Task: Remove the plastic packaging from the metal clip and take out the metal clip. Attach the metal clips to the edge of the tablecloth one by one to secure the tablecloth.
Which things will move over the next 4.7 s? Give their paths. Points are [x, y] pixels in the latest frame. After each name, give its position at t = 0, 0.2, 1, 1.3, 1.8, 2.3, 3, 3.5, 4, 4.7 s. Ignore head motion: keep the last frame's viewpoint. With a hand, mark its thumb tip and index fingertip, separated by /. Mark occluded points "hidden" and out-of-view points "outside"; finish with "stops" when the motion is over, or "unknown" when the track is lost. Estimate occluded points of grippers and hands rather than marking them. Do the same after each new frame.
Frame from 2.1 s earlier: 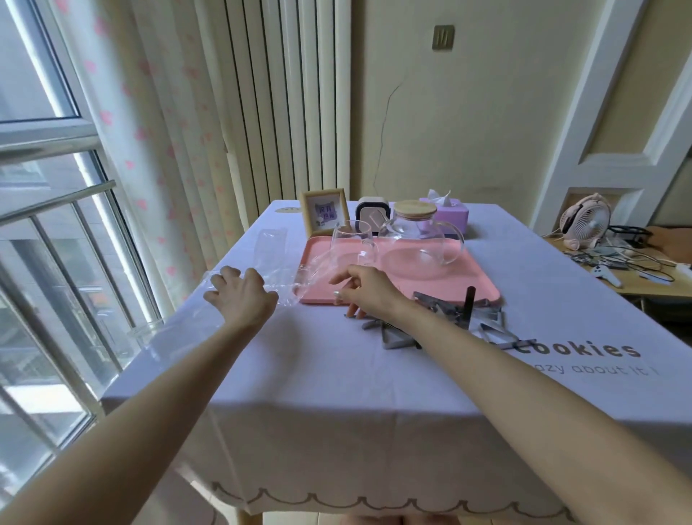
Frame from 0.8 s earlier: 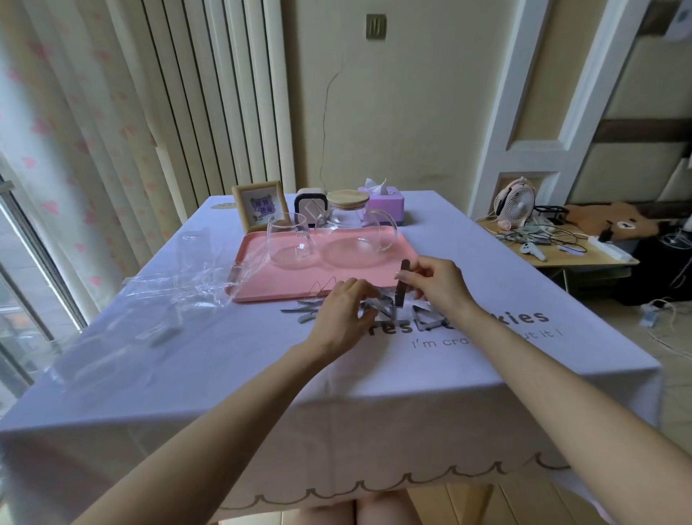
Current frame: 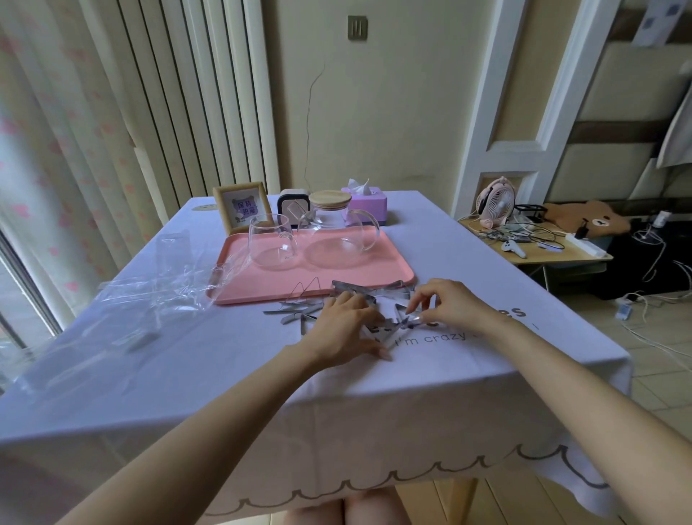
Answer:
metal tablecloth clip: [407, 317] [408, 329] [419, 312] [428, 309] [423, 287] [514, 302] [598, 347] [626, 364] [633, 372] [626, 382]
left hand: [391, 352]/[384, 316] [398, 355]/[394, 319] [399, 310]/[397, 288] [432, 321]/[420, 295] [439, 280]/[432, 298] [533, 297]/[517, 319] [558, 365]/[537, 341] [578, 362]/[560, 339] [567, 356]/[584, 329] [568, 357]/[590, 339]
right hand: [415, 321]/[409, 314] [418, 327]/[417, 323] [439, 309]/[429, 311] [435, 296]/[426, 294] [424, 307]/[428, 295] [514, 315]/[506, 312] [604, 342]/[598, 349] [631, 371]/[625, 368] [638, 382]/[641, 389] [627, 390]/[614, 395]

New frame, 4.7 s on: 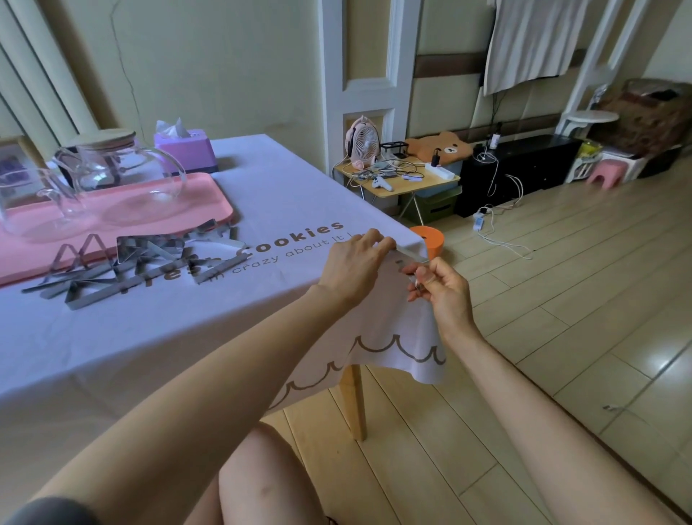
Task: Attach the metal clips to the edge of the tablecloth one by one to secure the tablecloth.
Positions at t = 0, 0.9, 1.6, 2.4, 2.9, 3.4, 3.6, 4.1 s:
metal tablecloth clip: [414, 261] [404, 257] [397, 254] [391, 255] [389, 252] [385, 246] stops
left hand: [373, 253]/[390, 233] [364, 256]/[378, 231] [366, 252]/[378, 228] [366, 257]/[373, 236] [359, 260]/[370, 241] [355, 267]/[367, 250] [359, 264]/[369, 247] [362, 261]/[370, 245]
right hand: [419, 268]/[410, 276] [408, 268]/[401, 276] [400, 261]/[392, 267] [391, 284]/[394, 243] [389, 274]/[391, 244] [389, 259]/[388, 236] [384, 260]/[385, 234] [386, 261]/[387, 240]

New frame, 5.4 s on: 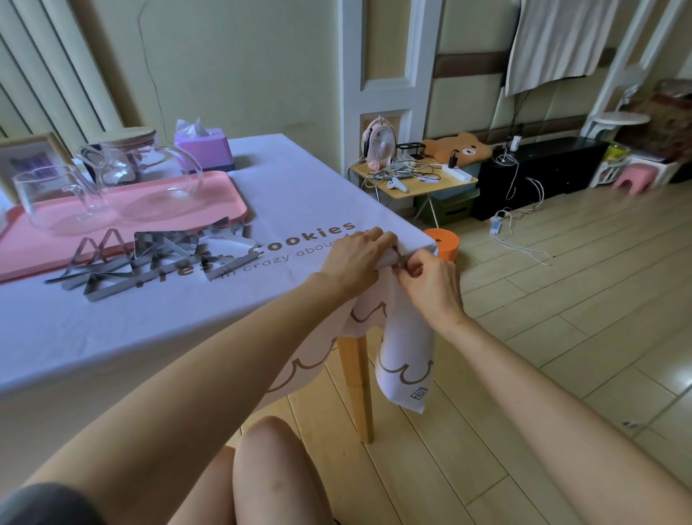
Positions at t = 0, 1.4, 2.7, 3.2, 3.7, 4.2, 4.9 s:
metal tablecloth clip: [401, 259] [389, 273] [389, 257] [389, 258] [386, 259] [380, 254] [380, 254]
left hand: [378, 257]/[393, 233] [375, 254]/[380, 242] [356, 265]/[365, 229] [361, 264]/[367, 231] [362, 266]/[368, 237] [334, 275]/[336, 232] [234, 315]/[229, 292]
right hand: [398, 267]/[407, 271] [382, 283]/[378, 277] [388, 274]/[384, 243] [385, 270]/[381, 244] [386, 264]/[383, 250] [362, 252]/[363, 238] [240, 260]/[232, 262]

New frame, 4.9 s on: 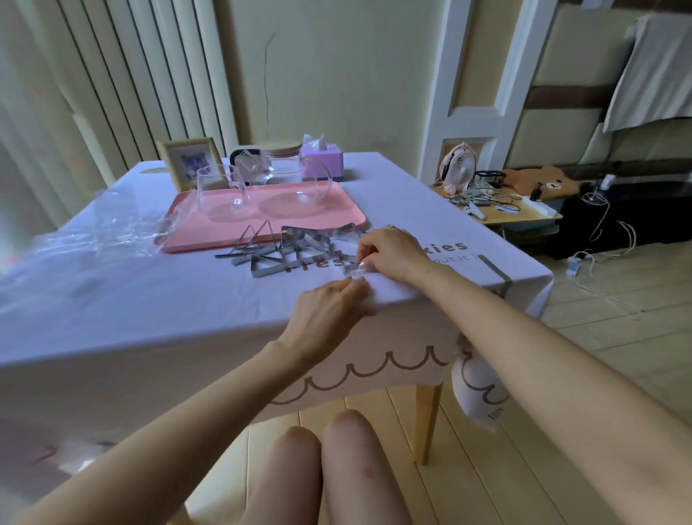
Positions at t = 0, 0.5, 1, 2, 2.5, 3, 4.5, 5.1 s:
metal tablecloth clip: [358, 266] [327, 248] [277, 239] outside outside outside outside outside
left hand: [369, 308]/[362, 288] [326, 266]/[320, 267] [276, 247]/[275, 255] outside outside outside outside outside
right hand: [367, 262]/[360, 262] [342, 252]/[336, 236] [279, 250]/[277, 247] outside [0, 390]/[2, 351] outside/[3, 357] outside outside

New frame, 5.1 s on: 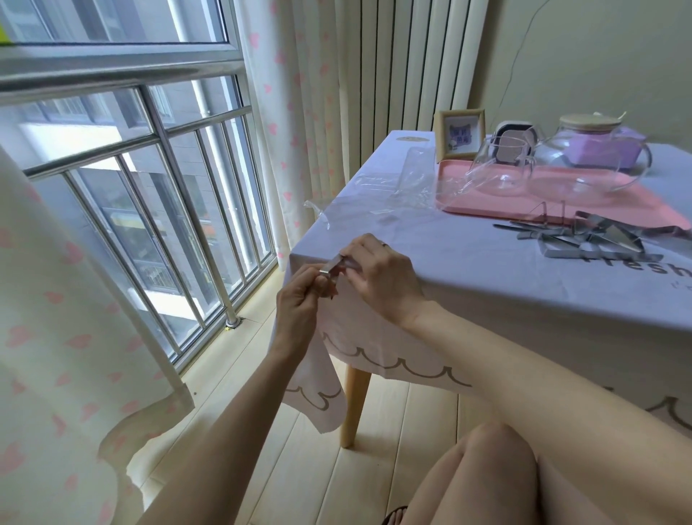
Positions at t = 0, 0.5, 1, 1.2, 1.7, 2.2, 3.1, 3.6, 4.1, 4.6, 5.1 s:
metal tablecloth clip: [331, 268] [332, 271] [333, 277] [334, 277] [331, 277] [329, 277] [336, 275] [341, 268] [340, 266] [348, 261] [347, 262]
left hand: [321, 280]/[335, 289] [325, 279]/[335, 290] [331, 291]/[324, 278] [333, 289]/[324, 283] [329, 290]/[327, 278] [323, 288]/[317, 286] [331, 297]/[331, 286] [343, 288]/[323, 262] [338, 277]/[332, 251] [345, 265]/[340, 253] [333, 265]/[337, 254]

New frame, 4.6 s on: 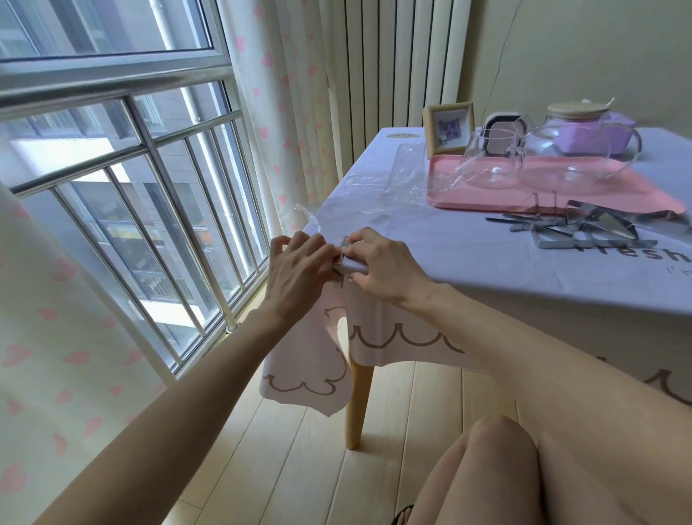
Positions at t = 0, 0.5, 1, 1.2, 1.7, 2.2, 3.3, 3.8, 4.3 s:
metal tablecloth clip: [558, 238] [558, 238] [558, 238] [558, 238] [558, 238] [557, 239] [621, 259] [620, 253] [606, 264]
left hand: [338, 267]/[333, 255] [326, 267]/[330, 256] [338, 280]/[336, 257] [331, 287]/[333, 251] [454, 272]/[451, 234] [532, 286]/[528, 251] [598, 238]/[581, 226] [609, 251]/[595, 244] [605, 240]/[595, 238]
right hand: [353, 271]/[344, 254] [352, 270]/[342, 253] [358, 274]/[346, 242] [370, 282]/[362, 238] [455, 280]/[448, 257] [579, 248]/[574, 240] [621, 255]/[623, 254] [601, 268]/[616, 268] [607, 256]/[617, 264]

